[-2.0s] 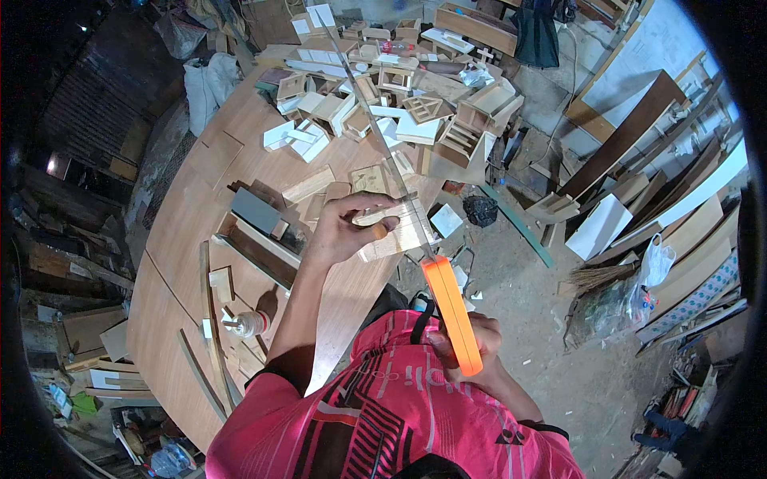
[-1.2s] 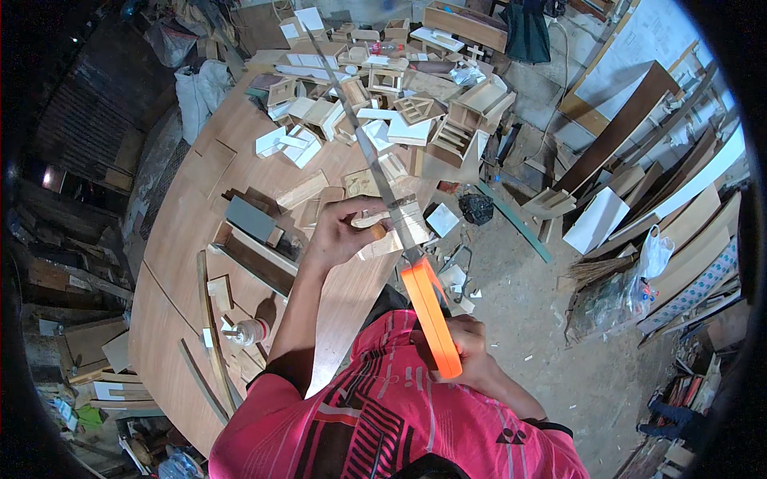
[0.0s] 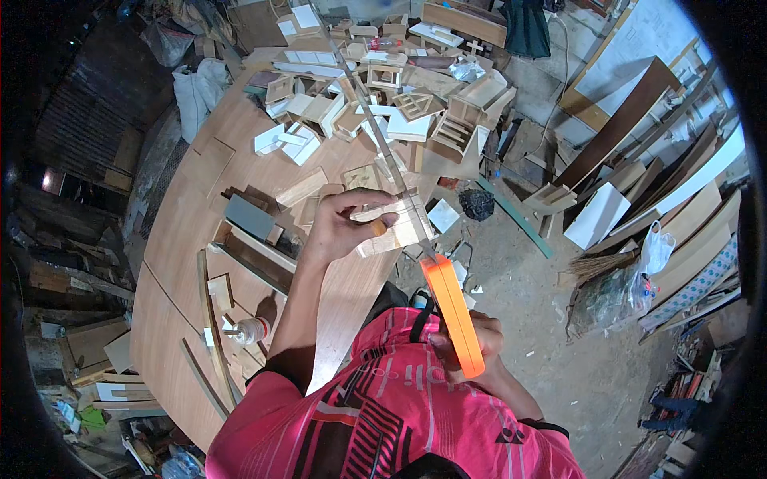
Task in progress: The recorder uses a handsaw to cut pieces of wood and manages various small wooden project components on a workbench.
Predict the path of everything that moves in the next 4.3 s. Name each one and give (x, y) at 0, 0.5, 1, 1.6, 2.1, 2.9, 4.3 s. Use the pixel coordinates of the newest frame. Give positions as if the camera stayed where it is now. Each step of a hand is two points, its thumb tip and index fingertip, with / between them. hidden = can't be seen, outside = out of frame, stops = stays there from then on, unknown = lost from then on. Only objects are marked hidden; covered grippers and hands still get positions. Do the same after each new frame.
handsaw with orange handle: (407, 200) (404, 200) (419, 242) (453, 315) (444, 211) (443, 195) (435, 192)
small pale wooden assembly: (393, 225) (392, 223) (403, 251) (425, 322) (412, 234) (410, 224) (408, 215)
left hand: (389, 224)/(389, 202) (389, 221)/(389, 201) (401, 245)/(405, 232) (437, 319)/(437, 313) (422, 220)/(422, 225) (413, 210)/(418, 200) (418, 211)/(416, 205)
right hand: (435, 365)/(430, 336) (431, 355)/(426, 332) (423, 324)/(431, 322) (428, 373)/(431, 382) (436, 227)/(433, 237) (437, 207)/(435, 214) (416, 209)/(415, 217)

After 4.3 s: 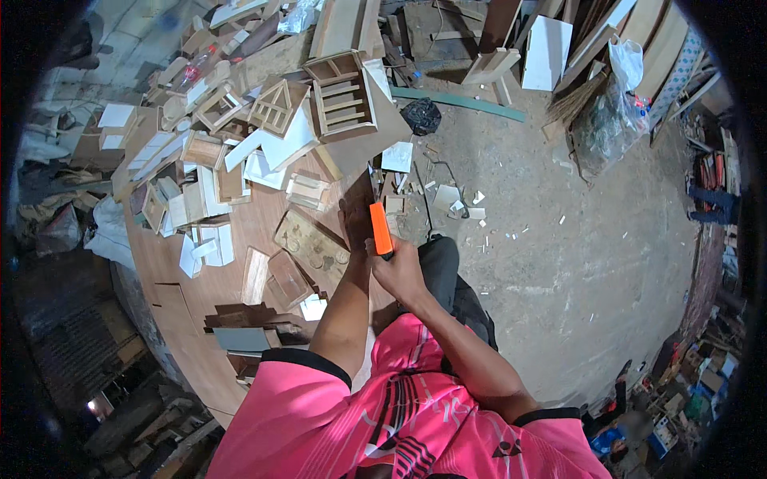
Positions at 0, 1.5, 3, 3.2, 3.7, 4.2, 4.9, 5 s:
handsaw with orange handle: (375, 204) (383, 231) (384, 239) (385, 237) (384, 241) (378, 226) (380, 241) (380, 245)
small pale wooden assembly: (366, 219) (389, 226) (390, 227) (391, 228) (390, 228) (390, 227) hidden hidden
right hand: (371, 245)/(376, 248) (378, 301)/(381, 279) (382, 312)/(384, 288) (385, 308)/(388, 290) (381, 307)/(386, 290) (377, 291)/(380, 274) (376, 313)/(378, 291) (375, 317)/(379, 296)

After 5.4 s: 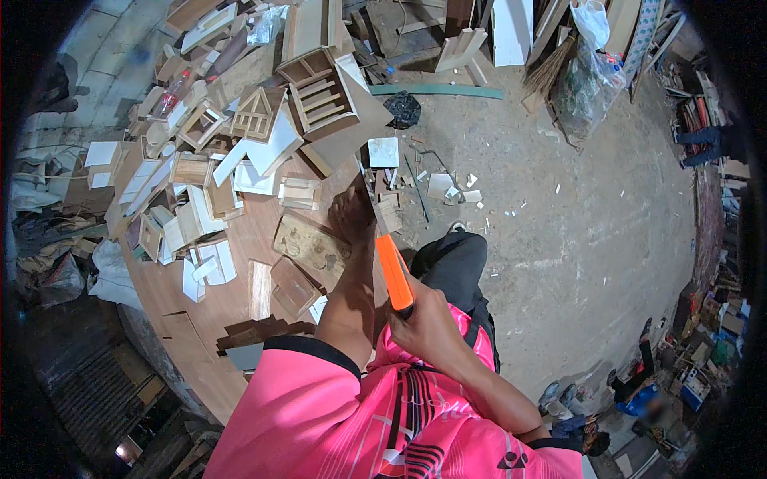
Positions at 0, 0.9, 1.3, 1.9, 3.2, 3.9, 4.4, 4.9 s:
handsaw with orange handle: (381, 229) (386, 235) (387, 228) (385, 225) (372, 217) (378, 192) (371, 194) (382, 215)
right hand: (383, 305)/(389, 285) (400, 321)/(397, 297) (398, 309)/(396, 282) (393, 284)/(391, 265) (372, 292)/(375, 273) (389, 247)/(391, 231) (380, 250)/(379, 231) (379, 286)/(380, 254)

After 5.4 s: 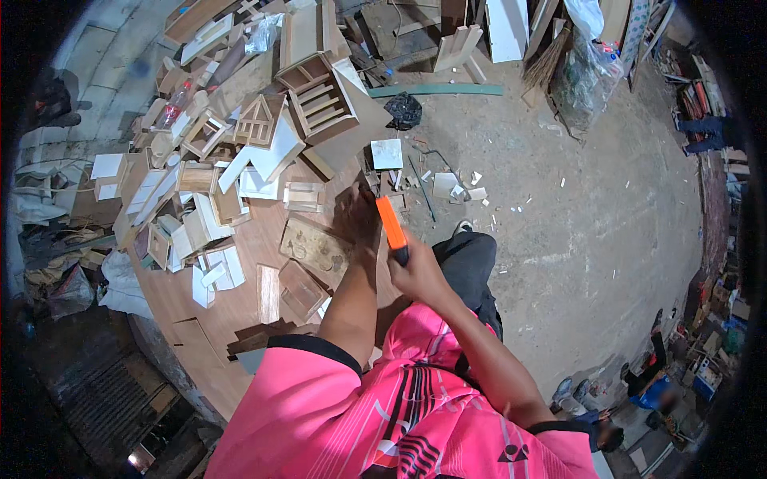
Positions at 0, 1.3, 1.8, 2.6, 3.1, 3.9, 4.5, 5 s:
handsaw with orange handle: (381, 198) (389, 223) (378, 188) (371, 165) (381, 193) (369, 160) stops
left hand: (363, 190)/(361, 188) (368, 190)/(364, 189) (366, 187)/(359, 190) (378, 192)/(370, 188) (378, 188)/(367, 182) (381, 198)/(370, 191) stops
right hand: (393, 257)/(391, 240) (395, 269)/(390, 253) (388, 247)/(388, 241) (373, 207)/(372, 199) (355, 161)/(360, 169) (358, 180)/(364, 185) (355, 183)/(363, 185) (363, 193)/(368, 196)

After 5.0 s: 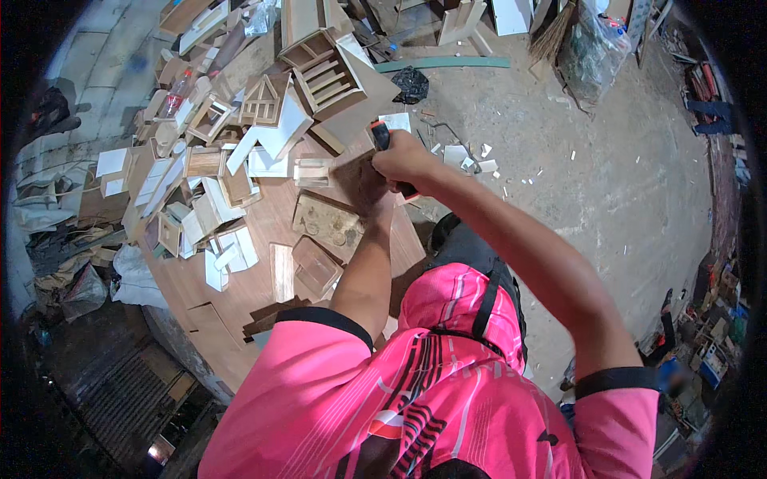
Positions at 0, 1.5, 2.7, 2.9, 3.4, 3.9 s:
handsaw with orange handle: (379, 132) (377, 129) (383, 166) (391, 168) (382, 129) (374, 126)
right hand: (375, 165)/(380, 168) (374, 154)/(379, 161) (353, 141)/(360, 148) (373, 141)/(375, 146) (369, 156)/(374, 159) (373, 150)/(376, 155)

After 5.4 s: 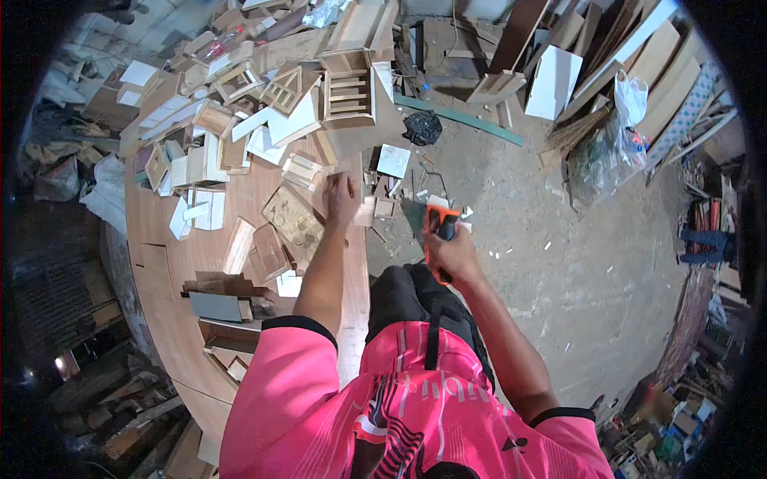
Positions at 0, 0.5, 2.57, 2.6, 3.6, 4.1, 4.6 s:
handsaw with orange handle: (429, 219) (415, 262) (345, 285) (346, 284) (338, 290) (317, 339) (317, 339)
small pale wooden assembly: (362, 211) (339, 201) (291, 383) (291, 384) (295, 368) (301, 359) (310, 362)
left hand: (353, 184)/(350, 177) (323, 194)/(321, 182) (290, 387)/(293, 371) (290, 389)/(293, 374) (298, 374)/(303, 363) (309, 369)/(314, 361) (322, 371)/(332, 371)
right hand: (424, 235)/(433, 236) (412, 278)/(418, 273) (365, 349)/(358, 331) (364, 348)/(358, 331) (348, 350)/(343, 340) (322, 368)/(330, 358) (333, 372)/(343, 361)

